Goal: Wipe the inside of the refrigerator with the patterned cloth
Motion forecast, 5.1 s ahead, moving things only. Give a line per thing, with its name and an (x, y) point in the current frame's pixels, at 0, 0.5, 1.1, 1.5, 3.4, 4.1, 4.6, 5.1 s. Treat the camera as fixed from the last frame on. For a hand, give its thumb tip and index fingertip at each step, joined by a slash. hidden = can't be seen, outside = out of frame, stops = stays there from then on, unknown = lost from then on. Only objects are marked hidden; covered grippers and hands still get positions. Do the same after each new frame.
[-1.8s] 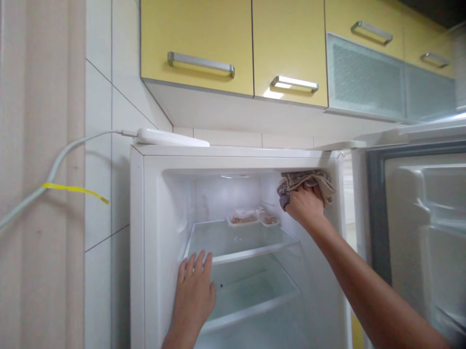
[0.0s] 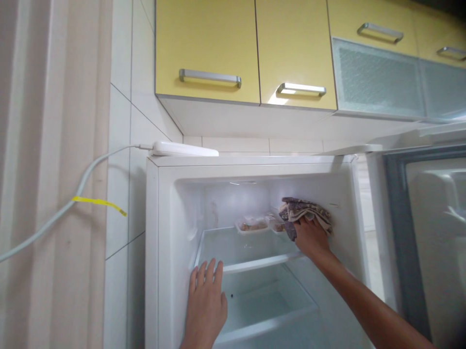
patterned brown cloth: (304, 213) (281, 193) (246, 195) (223, 201) (214, 228) (231, 230) (225, 224) (204, 221)
left hand: (218, 289)/(222, 264) (215, 292)/(223, 264) (216, 295)/(224, 266) (219, 292)/(223, 266) (222, 291)/(221, 265) (231, 225)/(230, 219) (227, 222)/(228, 223) (218, 239)/(223, 240)
right hand: (301, 232)/(292, 220) (266, 205)/(268, 198) (232, 202)/(237, 193) (227, 211)/(221, 208) (215, 227)/(215, 230) (234, 224)/(224, 211) (217, 240)/(218, 229) (265, 247)/(260, 239)

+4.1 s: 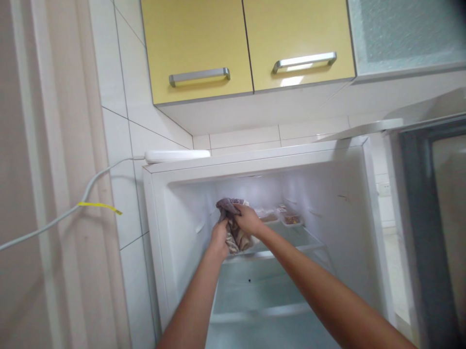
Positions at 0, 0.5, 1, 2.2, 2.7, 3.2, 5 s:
patterned brown cloth: (234, 223) (227, 218) (208, 216) hidden hidden (199, 226) hidden
left hand: (233, 218)/(234, 212) (228, 216)/(230, 217) (221, 232)/(227, 232) unknown
right hand: (236, 218)/(228, 205) (220, 232)/(221, 222) (270, 239)/(266, 231) (277, 251)/(271, 245) stops

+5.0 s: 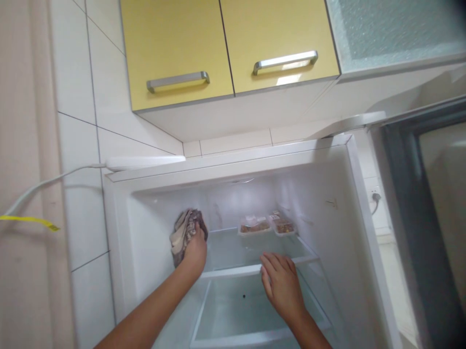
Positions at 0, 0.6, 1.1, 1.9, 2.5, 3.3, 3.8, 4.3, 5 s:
patterned brown cloth: hidden (157, 235) (191, 206) (197, 214) (186, 245) (179, 193) (201, 193) (212, 192) (190, 200)

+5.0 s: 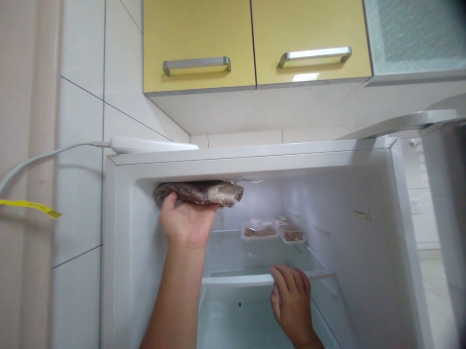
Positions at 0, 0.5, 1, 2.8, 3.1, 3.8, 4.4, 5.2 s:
patterned brown cloth: (198, 194) (202, 190) (217, 187) (232, 194) (242, 210) (215, 192) (329, 189) (265, 184)
left hand: (177, 185)/(186, 169) (180, 182)/(187, 165) (205, 184)/(212, 174) (221, 187)/(222, 179) (225, 209)/(224, 206) (208, 268)/(212, 258) (210, 269)/(215, 260) (213, 274)/(218, 259)
right hand: (279, 285)/(269, 271) (277, 286)/(270, 271) (278, 288)/(269, 271) (252, 255)/(245, 243) (246, 212)/(240, 207) (234, 180)/(222, 169) (352, 181)/(342, 167) (273, 178)/(260, 171)

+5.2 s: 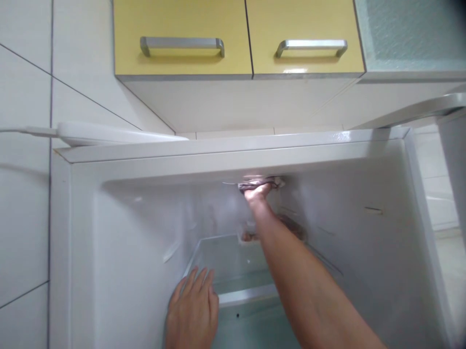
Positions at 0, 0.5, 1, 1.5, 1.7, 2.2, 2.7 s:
patterned brown cloth: (261, 184) (245, 188) (319, 187) (340, 196) (320, 200) (287, 193) (295, 206)
right hand: (269, 177)/(255, 170) (258, 181)/(249, 174) (336, 185)/(324, 177) (317, 230)/(321, 203) (309, 217)/(302, 198) (281, 202)/(278, 195) (289, 213)/(287, 208)

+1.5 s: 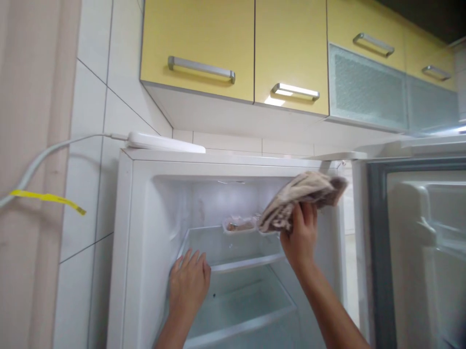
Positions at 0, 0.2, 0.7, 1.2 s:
patterned brown cloth: (301, 199) (290, 201) (267, 195) (272, 205)
right hand: (285, 219)/(290, 202) (281, 213)/(278, 199) (262, 201)/(260, 196) (267, 210)/(266, 207)

